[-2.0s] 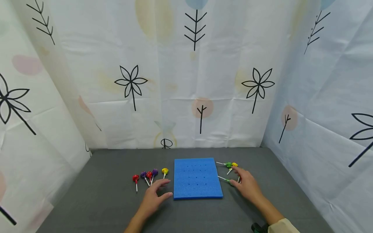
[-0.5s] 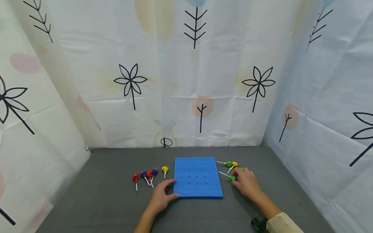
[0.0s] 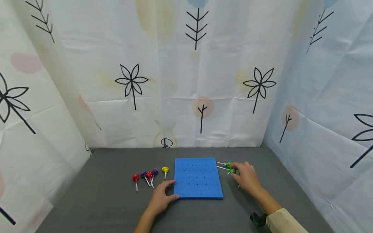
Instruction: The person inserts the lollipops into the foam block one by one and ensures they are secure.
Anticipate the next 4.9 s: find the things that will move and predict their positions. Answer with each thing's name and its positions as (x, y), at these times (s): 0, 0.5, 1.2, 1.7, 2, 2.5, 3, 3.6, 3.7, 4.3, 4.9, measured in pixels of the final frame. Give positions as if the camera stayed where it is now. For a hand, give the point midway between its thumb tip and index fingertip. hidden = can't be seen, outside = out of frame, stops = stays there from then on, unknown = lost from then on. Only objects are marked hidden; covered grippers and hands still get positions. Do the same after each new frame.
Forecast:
green lollipop: (230, 170) (227, 164) (222, 160) (217, 158) (215, 159) (213, 159) (210, 159) stops
right hand: (231, 173) (228, 165) (223, 160) (217, 158) (215, 159) (213, 161) (208, 158) (206, 159) (205, 159) (206, 159) (209, 160)

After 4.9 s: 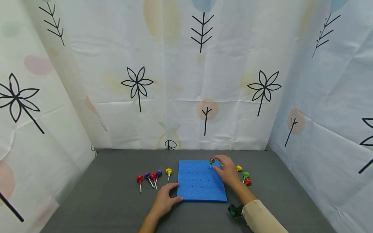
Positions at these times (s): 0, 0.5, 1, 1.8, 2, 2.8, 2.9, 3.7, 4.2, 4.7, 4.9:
red lollipop: (248, 183) (248, 183) (248, 183) (248, 183) (248, 183) (247, 184) (247, 184) (246, 181) (244, 175) (238, 170) (236, 168)
right hand: (213, 163) (221, 168) (230, 173) (240, 180) (242, 181) (245, 181) (245, 180) (244, 178) (242, 172) (236, 168) (234, 166)

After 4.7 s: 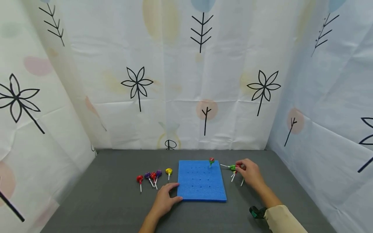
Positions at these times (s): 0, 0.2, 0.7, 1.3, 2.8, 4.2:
red lollipop: (237, 169) (235, 167) (227, 164) (221, 163) (212, 165) (211, 167)
right hand: (236, 167) (234, 166) (226, 163) (220, 163) (211, 166) (209, 167)

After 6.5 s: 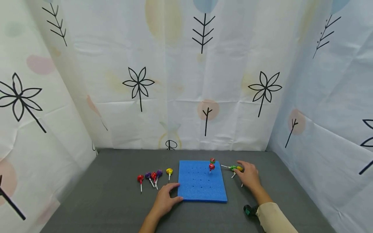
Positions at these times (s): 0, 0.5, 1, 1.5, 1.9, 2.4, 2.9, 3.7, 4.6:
yellow lollipop: (240, 169) (239, 169) (239, 169) (238, 170) (237, 169) (236, 169) (233, 170) (220, 169) (213, 171)
right hand: (236, 167) (238, 166) (238, 169) (239, 170) (237, 168) (235, 168) (233, 169) (221, 169) (213, 171)

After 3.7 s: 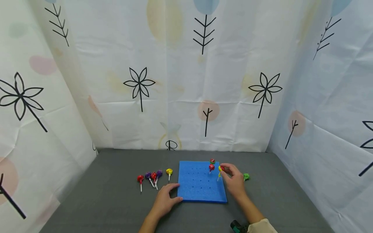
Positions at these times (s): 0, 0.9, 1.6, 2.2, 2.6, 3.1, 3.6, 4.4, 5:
yellow lollipop: (220, 170) (213, 172) (212, 172) stops
right hand: (221, 169) (213, 172) (211, 173) (210, 175) (210, 175) (213, 174) (222, 170) (234, 166) (235, 166)

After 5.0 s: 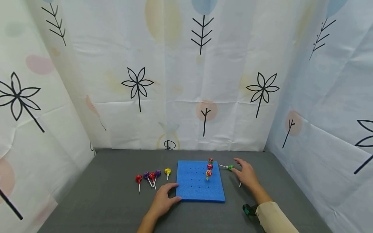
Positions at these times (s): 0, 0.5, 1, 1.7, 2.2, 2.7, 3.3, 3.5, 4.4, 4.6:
green lollipop: (230, 168) (230, 168) (230, 168) (230, 167) (230, 167) (231, 166) (231, 167) (230, 167) (223, 160) (219, 158)
right hand: (233, 165) (230, 165) (230, 166) (232, 167) (231, 169) (232, 168) (233, 168) (233, 168) (225, 160) (220, 158)

